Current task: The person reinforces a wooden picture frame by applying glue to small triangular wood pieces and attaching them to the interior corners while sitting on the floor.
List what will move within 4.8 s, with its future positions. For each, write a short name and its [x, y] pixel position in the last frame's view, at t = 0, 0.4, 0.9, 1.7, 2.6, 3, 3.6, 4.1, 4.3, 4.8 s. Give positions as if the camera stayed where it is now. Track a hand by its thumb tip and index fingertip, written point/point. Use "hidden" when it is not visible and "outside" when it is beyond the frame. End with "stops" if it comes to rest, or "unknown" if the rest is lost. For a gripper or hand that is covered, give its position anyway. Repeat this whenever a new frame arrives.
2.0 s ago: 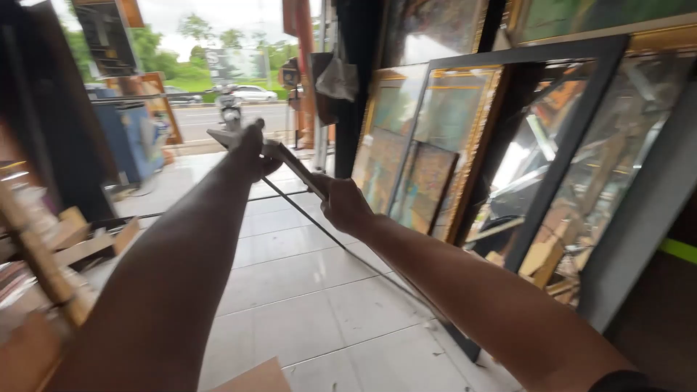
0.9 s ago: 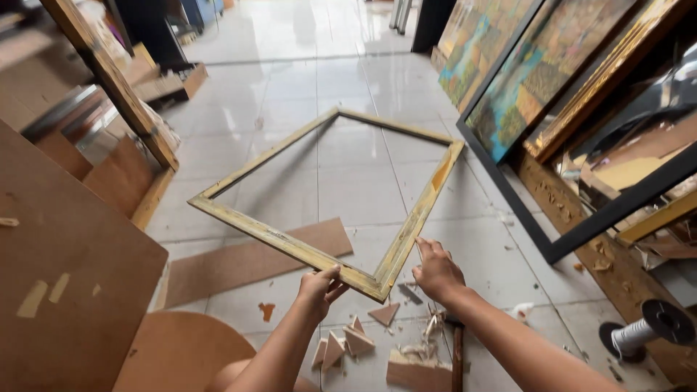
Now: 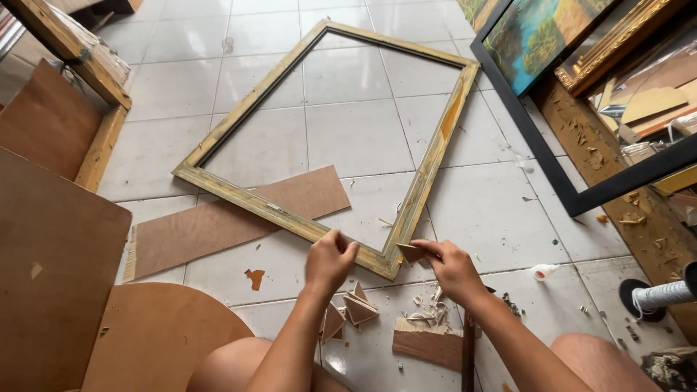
small triangular wood piece: [411, 253] [376, 244] [365, 261] hidden hidden hidden [391, 267] [391, 264] [394, 264] [397, 263]
flat grey metal blade: [417, 256] [417, 256] [417, 256] [419, 243] [407, 253] [419, 274] hidden hidden hidden hidden
left hand: [357, 248]/[348, 251] [369, 248]/[367, 242] [358, 247]/[369, 256] [373, 278]/[372, 250] [372, 276]/[369, 250] [374, 267]/[366, 246] [388, 270]/[388, 259] [387, 270]/[382, 259] [391, 273]/[385, 263] [394, 267]/[387, 261]
right hand: [423, 258]/[411, 246] [404, 262]/[404, 256] [446, 237]/[447, 253] [424, 257]/[424, 249] [411, 261]/[409, 250] [413, 277]/[410, 262] [402, 255]/[408, 244] [406, 262]/[408, 250] [403, 260]/[401, 252] [408, 254]/[408, 245]

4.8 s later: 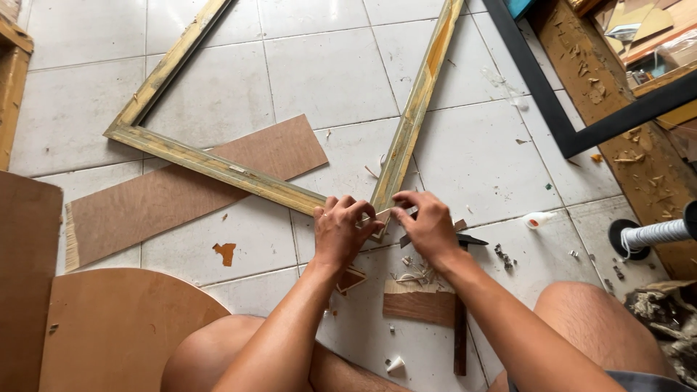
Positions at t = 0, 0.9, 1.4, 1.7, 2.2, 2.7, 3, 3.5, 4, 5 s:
small triangular wood piece: [381, 219] [377, 226] [372, 218] [369, 216] [369, 215] [369, 216] [369, 216] [369, 215] [369, 216] [326, 180]
small white glue bottle: [537, 220] [487, 203] [404, 225] [403, 233] [405, 227] [403, 233] [402, 234] [406, 220] [400, 233] [374, 240]
left hand: [377, 222]/[370, 217] [372, 222]/[367, 211] [367, 226]/[362, 215] [362, 223]/[358, 212] [363, 223]/[357, 212] [363, 223]/[357, 214] [363, 223]/[357, 214] [364, 223]/[357, 214] [364, 223]/[356, 214] [321, 182]/[319, 182]
right hand: [392, 208]/[392, 198] [473, 202]/[473, 195] [396, 236]/[399, 233] [397, 240]/[397, 242] [399, 233]/[401, 233] [398, 237]/[400, 238] [397, 240]/[399, 241] [399, 225]/[405, 228] [395, 238]/[400, 237] [366, 246]/[377, 251]

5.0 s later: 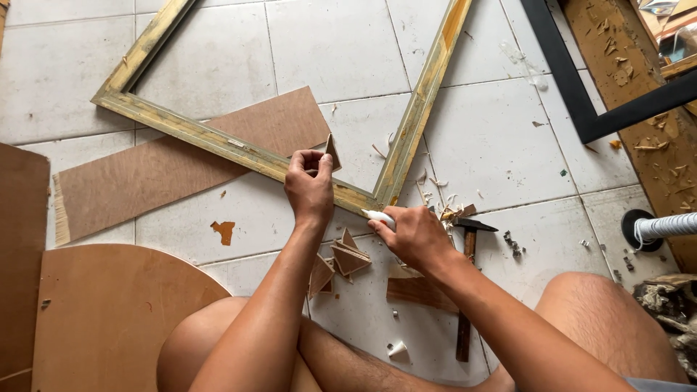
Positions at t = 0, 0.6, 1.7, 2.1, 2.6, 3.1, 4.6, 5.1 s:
small triangular wood piece: [331, 154] [351, 156] [357, 164] [383, 188] [384, 199] [381, 206] stops
small white glue bottle: [382, 219] [397, 215] [405, 196] [478, 164] stops
left hand: [326, 156]/[323, 156] [340, 163]/[341, 155] [346, 170]/[346, 162] [370, 191]/[372, 183] [369, 195]/[373, 190] [365, 194]/[362, 189] [357, 194]/[349, 185] [363, 205]/[352, 163]
right hand: [372, 224]/[383, 230] [388, 217]/[394, 225] [398, 197]/[400, 208] [471, 176]/[481, 157] [379, 212]/[395, 180] [380, 220]/[395, 186] [385, 224]/[384, 204] [386, 212]/[385, 199]

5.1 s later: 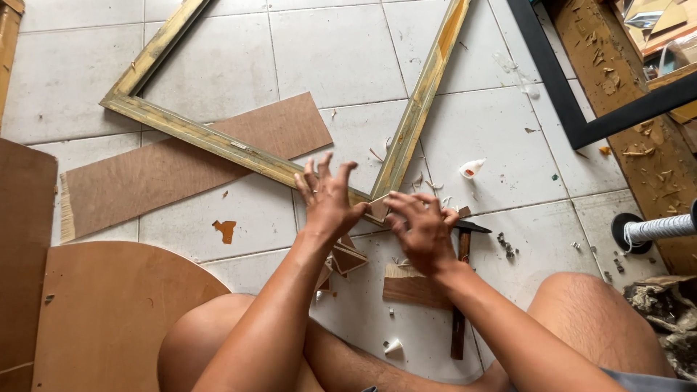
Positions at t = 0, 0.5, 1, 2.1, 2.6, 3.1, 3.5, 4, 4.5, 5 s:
small white glue bottle: [472, 169] [464, 168] [407, 212] [401, 220] [382, 228] [385, 227] [454, 175] [477, 171] stops
left hand: [363, 206]/[353, 166] [363, 204]/[385, 203] [372, 202]/[385, 199] [371, 204]/[384, 198] [370, 204]/[360, 170] [367, 203]/[346, 161] [357, 188]/[335, 154] [370, 208]/[341, 160] [372, 207]/[335, 163] [354, 221]/[354, 189]
right hand: [385, 213]/[384, 201] [456, 170]/[460, 163] [400, 216]/[406, 223] [391, 222]/[400, 228] [374, 232]/[388, 241] [379, 232]/[392, 244] [447, 177]/[448, 175] [441, 197]/[446, 181] [380, 223]/[378, 204] [405, 192]/[403, 194]

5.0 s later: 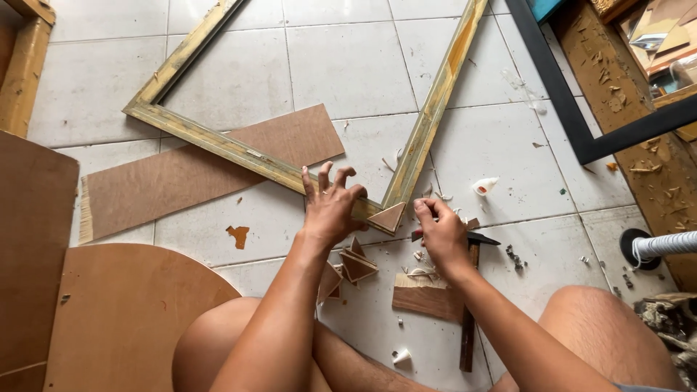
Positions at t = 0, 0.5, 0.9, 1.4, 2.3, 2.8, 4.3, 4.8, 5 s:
yellowish wooden picture frame: [317, 51] [317, 42] [315, 28] [307, 25] stops
small triangular wood piece: [389, 218] [398, 212] [404, 203] [410, 199] [412, 193] [408, 194] [412, 188] [406, 192] [406, 193]
left hand: [363, 231]/[364, 200] [383, 212]/[362, 181] [403, 199]/[394, 213] [405, 194]/[399, 213] [395, 191]/[398, 216] [399, 197]/[402, 217] [401, 188]/[403, 211] [391, 187]/[401, 208] [390, 188]/[401, 211]
right hand: [415, 203]/[413, 206] [409, 191]/[409, 219] [416, 180]/[411, 211] [439, 166]/[405, 195] [402, 183]/[402, 208] [411, 183]/[409, 212] [403, 191]/[416, 210] [425, 169]/[409, 201] [417, 168]/[410, 190]

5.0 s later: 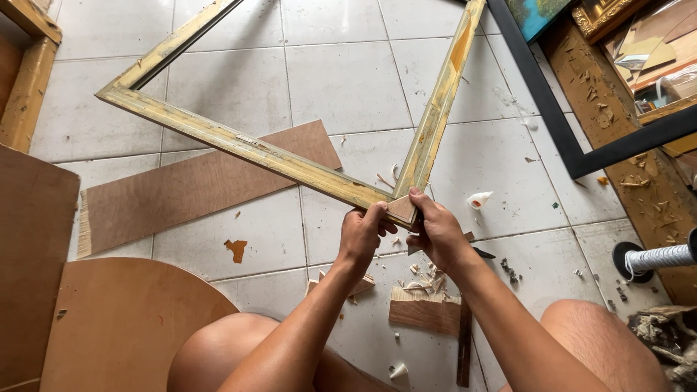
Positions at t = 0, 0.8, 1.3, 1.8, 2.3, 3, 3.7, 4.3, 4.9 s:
yellowish wooden picture frame: [304, 48] [312, 49] [292, 51] [313, 47] [296, 58] [327, 38] [295, 56] [331, 76] [411, 116]
small triangular wood piece: [402, 208] [419, 198] [438, 183] [503, 160] [503, 106] [520, 36] [483, 49] [523, 63] [595, 99]
left hand: [386, 203]/[397, 226] [313, 155]/[332, 157] [306, 149]/[325, 149] [358, 165]/[365, 158] [288, 155]/[296, 156] [275, 141]/[271, 141] [334, 199]/[324, 212] [330, 220]/[325, 229] [622, 309]/[604, 295]
right hand: [412, 184]/[405, 205] [423, 192]/[421, 217] [435, 183]/[449, 197] [419, 168]/[403, 174] [446, 126]/[434, 138] [424, 129]/[446, 118] [414, 155]/[428, 148] [500, 243]/[488, 230] [622, 260]/[617, 253]

